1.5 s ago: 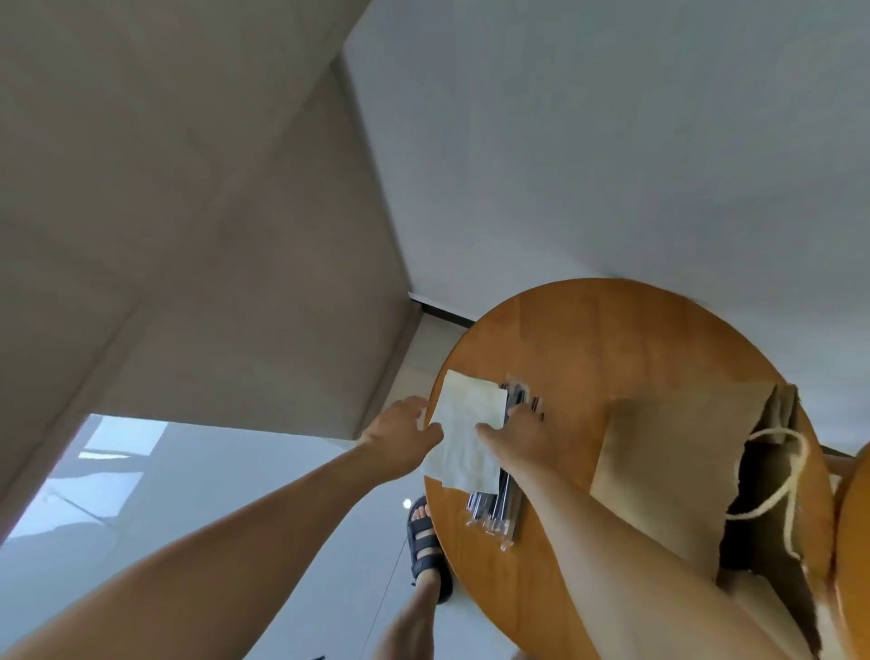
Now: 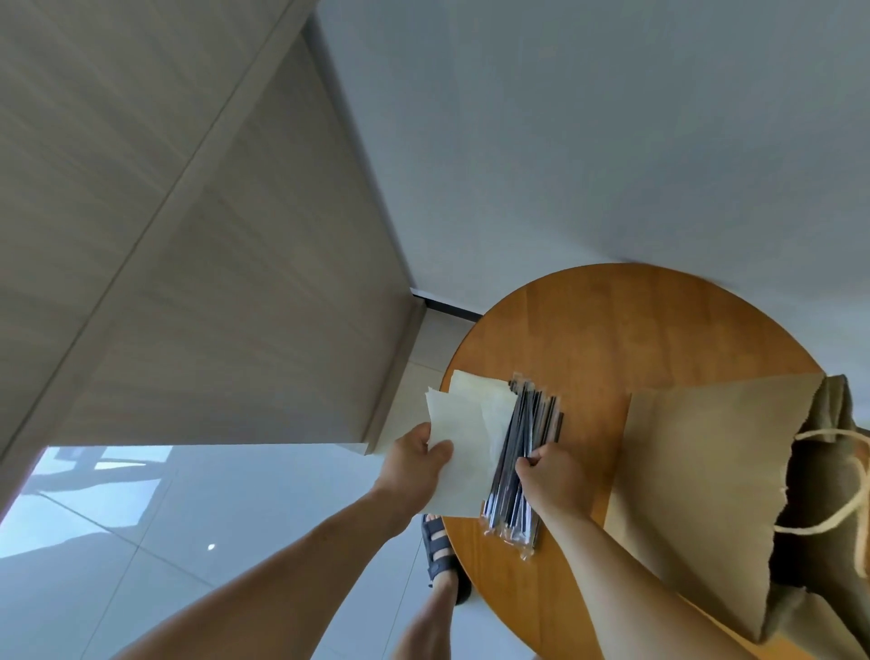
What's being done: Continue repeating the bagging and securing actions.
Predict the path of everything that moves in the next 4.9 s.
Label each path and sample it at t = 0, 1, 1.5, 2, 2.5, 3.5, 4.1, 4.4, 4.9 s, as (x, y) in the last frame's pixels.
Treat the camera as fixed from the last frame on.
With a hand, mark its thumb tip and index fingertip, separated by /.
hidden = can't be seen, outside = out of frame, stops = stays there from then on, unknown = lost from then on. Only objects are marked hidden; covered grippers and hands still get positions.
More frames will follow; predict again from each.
white paper napkin: (458, 456) (618, 434) (831, 480) outside outside (756, 483) (706, 498) (720, 508) (790, 544)
wrapped black straw: (530, 476) (613, 453) (820, 497) outside outside (750, 494) (713, 517) (724, 509) (777, 544)
brown paper bag: (734, 510) (734, 510) (734, 510) (734, 510) (734, 510) (753, 533) (752, 523) (770, 526) (756, 528)
left hand: (449, 436)/(453, 430) (610, 409)/(616, 393) (803, 410)/(808, 388) outside (774, 544)/(729, 461) (716, 483)/(731, 518) (689, 489)/(701, 532) (710, 495)/(708, 532) (775, 542)/(754, 507)
right hand: (521, 459)/(523, 478) (591, 425)/(616, 444) (770, 436)/(772, 416) outside outside (756, 484)/(732, 470) (710, 486)/(714, 483) (718, 486)/(750, 439) outside

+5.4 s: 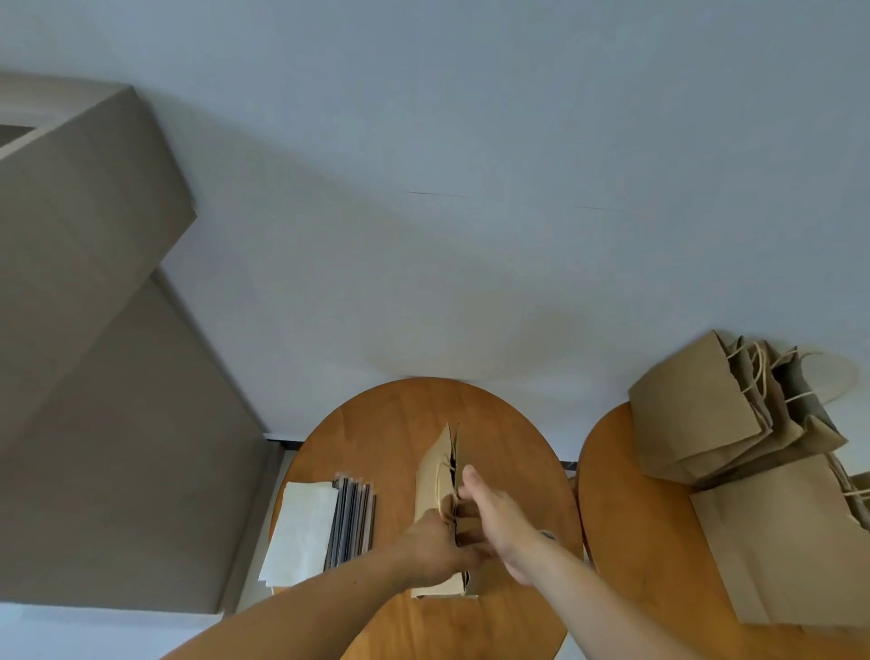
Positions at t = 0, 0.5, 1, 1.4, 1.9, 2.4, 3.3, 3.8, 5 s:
brown paper bag: (446, 514) (455, 527) (470, 529) (472, 527) (480, 525) (482, 527) (478, 528) (475, 531) (470, 529)
green paper clip: hidden hidden hidden hidden hidden hidden (546, 536) (536, 476) (478, 477)
left hand: (484, 558)/(476, 524) (429, 529)/(425, 541) (461, 512)/(449, 506) (459, 492)/(435, 509) (461, 491)/(453, 508) (463, 491)/(459, 494) (462, 495)/(452, 511) (463, 494)/(444, 509) (469, 478)/(465, 485)
right hand: (463, 466)/(443, 501) (490, 495)/(478, 453) (497, 498)/(506, 506) (540, 471)/(533, 472) (552, 543)/(551, 548) (542, 543)/(552, 559) (548, 530)/(551, 530) (531, 482)/(534, 481) (478, 477)/(471, 474)

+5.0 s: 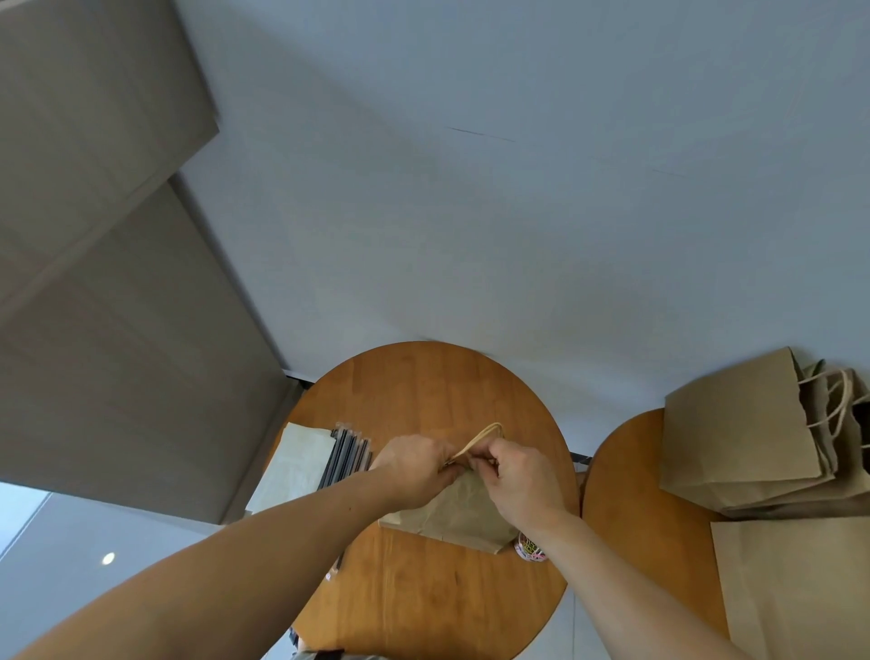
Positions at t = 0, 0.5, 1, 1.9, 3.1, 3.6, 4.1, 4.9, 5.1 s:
brown paper bag: (457, 508) (457, 508) (453, 509) (453, 505) hidden hidden outside outside outside
green paper clip: (472, 459) (472, 469) (476, 479) (467, 462) hidden hidden hidden outside outside
left hand: (462, 458)/(457, 464) (460, 460)/(442, 472) (463, 472)/(460, 459) (383, 463)/(391, 473) unknown
right hand: (471, 458)/(465, 455) (469, 465)/(481, 475) (478, 475)/(479, 466) (528, 478)/(522, 482) unknown

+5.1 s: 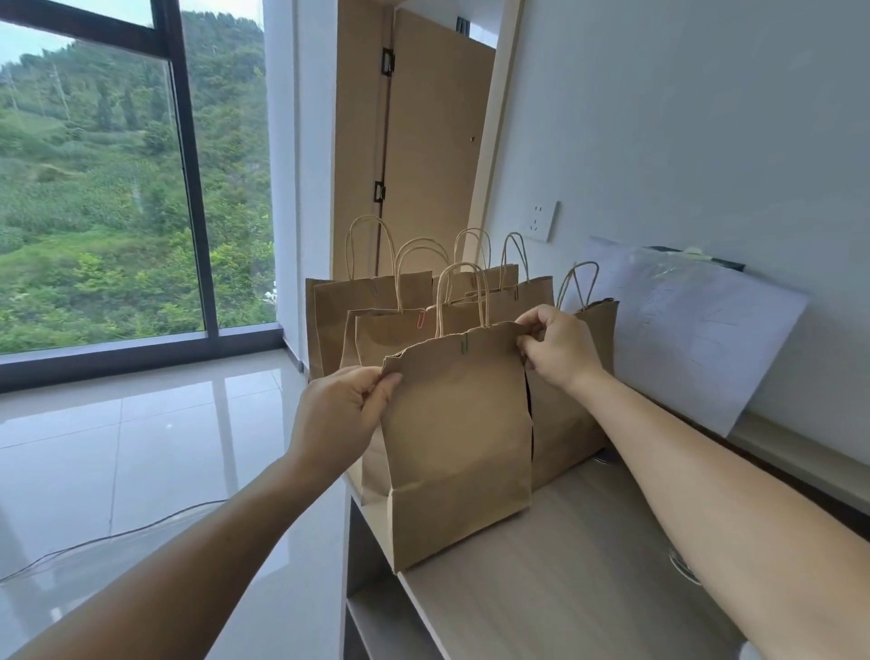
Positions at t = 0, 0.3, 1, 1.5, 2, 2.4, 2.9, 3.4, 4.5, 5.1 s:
brown paper bag: (453, 442) (458, 448) (598, 522) stops
left hand: (391, 374)/(373, 405) (398, 378)/(385, 390) (718, 540)/(672, 445) outside unknown
right hand: (519, 336)/(515, 333) (524, 342)/(526, 314) (798, 578)/(794, 497) outside unknown

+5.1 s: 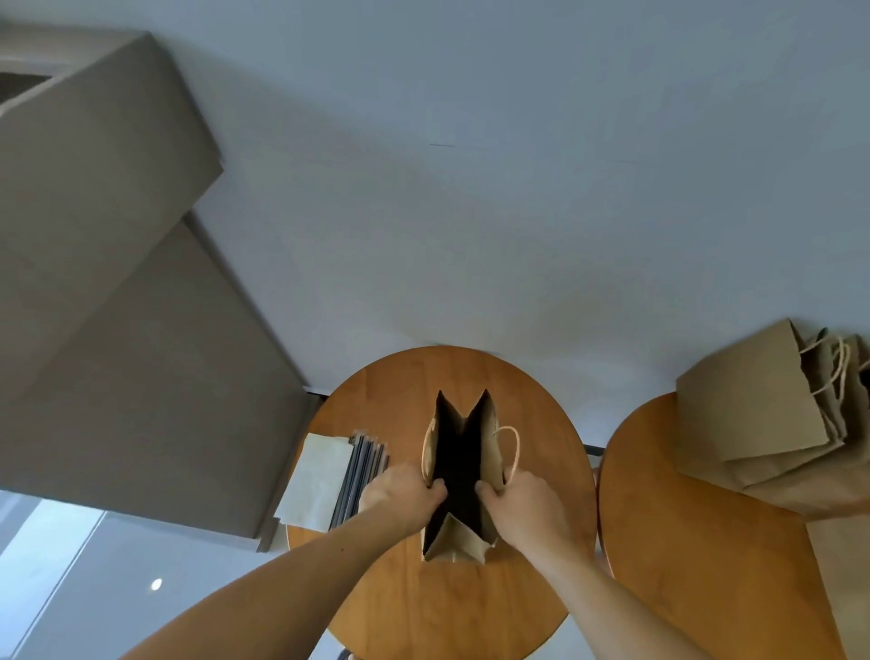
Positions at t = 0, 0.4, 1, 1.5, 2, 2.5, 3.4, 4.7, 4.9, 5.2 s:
brown paper bag: (459, 479) (467, 477) (441, 472) (441, 472) hidden hidden hidden (454, 494) (459, 484) (466, 482)
clear lidded plastic cup: outside outside outside outside outside outside outside (468, 376) (481, 391) (470, 439)
left hand: (438, 477)/(422, 491) (396, 461)/(394, 483) (412, 466)/(414, 392) (315, 274)/(309, 216) outside outside outside (451, 468)/(436, 460) (425, 453)/(423, 467) (415, 445)/(416, 464)
right hand: (479, 481)/(489, 497) (531, 482)/(533, 491) (485, 432)/(497, 390) (357, 288)/(376, 243) outside outside outside (449, 377)/(494, 331) (463, 396)/(503, 345) (455, 472)/(460, 392)

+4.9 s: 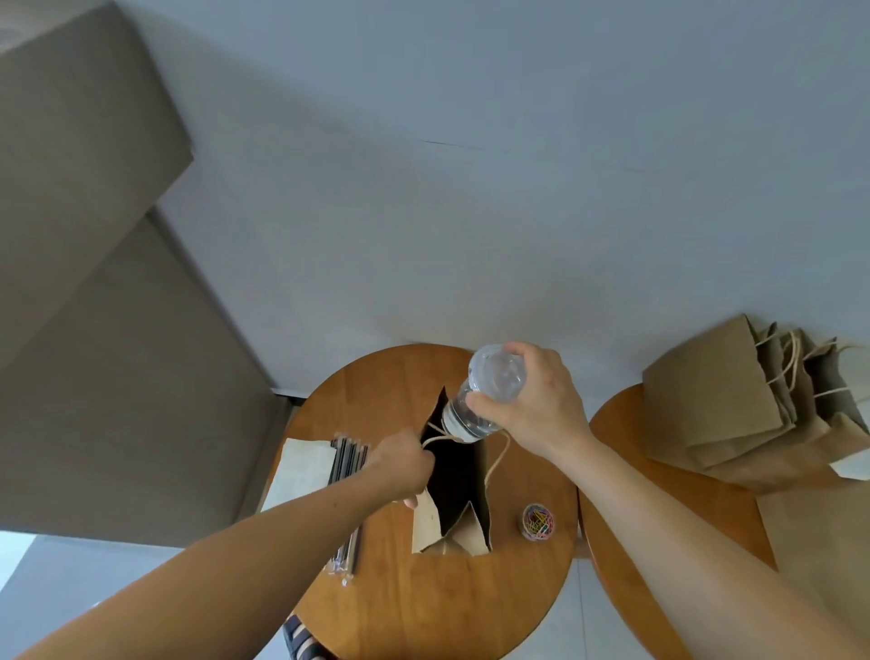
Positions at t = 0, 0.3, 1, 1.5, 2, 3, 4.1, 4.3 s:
brown paper bag: (453, 483) (459, 481) (475, 461) (474, 464) (465, 462) stops
clear lidded plastic cup: (484, 392) (475, 440) (446, 469) (444, 470) (457, 463) hidden hidden hidden
left hand: (420, 455)/(419, 468) (410, 447)/(412, 466) (414, 449)/(414, 451) (415, 446)/(416, 445) (439, 425)/(423, 396) (273, 451)/(267, 440) (278, 455)/(270, 444) (292, 448)/(291, 450)
right hand: (467, 397)/(503, 345) (462, 474)/(461, 393) (445, 492)/(446, 436) (440, 494)/(445, 437) (468, 420)/(485, 417) (316, 463)/(329, 465) (304, 453)/(306, 446) (306, 438)/(309, 432)

